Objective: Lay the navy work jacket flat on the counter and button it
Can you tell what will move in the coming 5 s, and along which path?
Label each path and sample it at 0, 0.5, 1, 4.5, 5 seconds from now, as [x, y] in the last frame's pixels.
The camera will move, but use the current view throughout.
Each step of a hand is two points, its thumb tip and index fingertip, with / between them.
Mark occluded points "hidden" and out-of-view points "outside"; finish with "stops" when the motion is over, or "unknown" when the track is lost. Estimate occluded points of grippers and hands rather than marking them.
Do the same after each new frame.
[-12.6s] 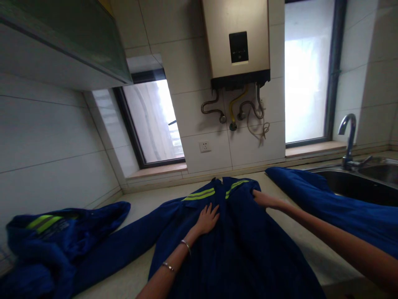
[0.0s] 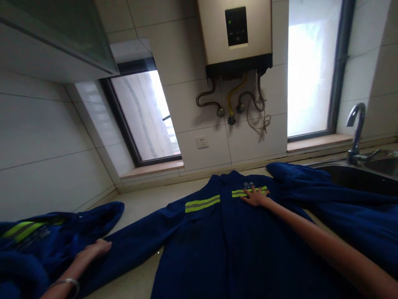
navy work jacket with reflective stripes: [227, 237] [228, 227] [228, 223] [235, 241] [235, 245]
right hand: [241, 197]/[245, 189] [239, 170]/[241, 172] [237, 167]/[236, 169] unknown

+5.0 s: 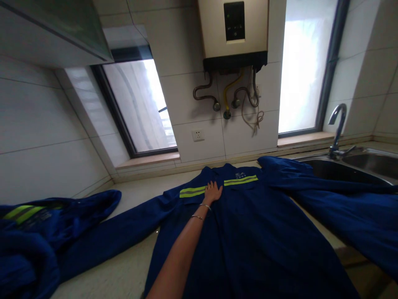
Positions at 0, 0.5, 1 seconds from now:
left hand: [222, 187]/[215, 183] [210, 189]/[204, 183] unknown

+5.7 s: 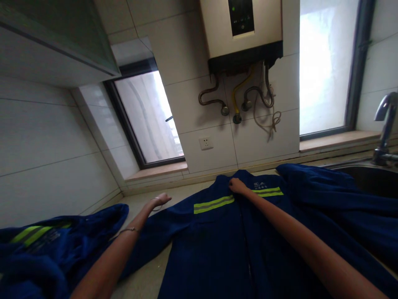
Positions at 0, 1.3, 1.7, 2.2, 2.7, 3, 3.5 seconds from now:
right hand: [231, 184]/[232, 184] [247, 164]/[248, 159] [238, 188]/[239, 185] [235, 186]/[234, 187] [233, 191]/[231, 190] [232, 191]/[231, 192] [228, 191]/[227, 192]

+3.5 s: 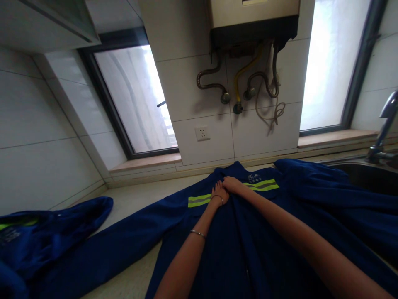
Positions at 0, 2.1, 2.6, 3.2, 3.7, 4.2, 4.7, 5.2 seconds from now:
navy work jacket with reflective stripes: [240, 231] outside outside outside outside outside hidden hidden
left hand: [227, 191]/[223, 183] outside outside outside outside unknown

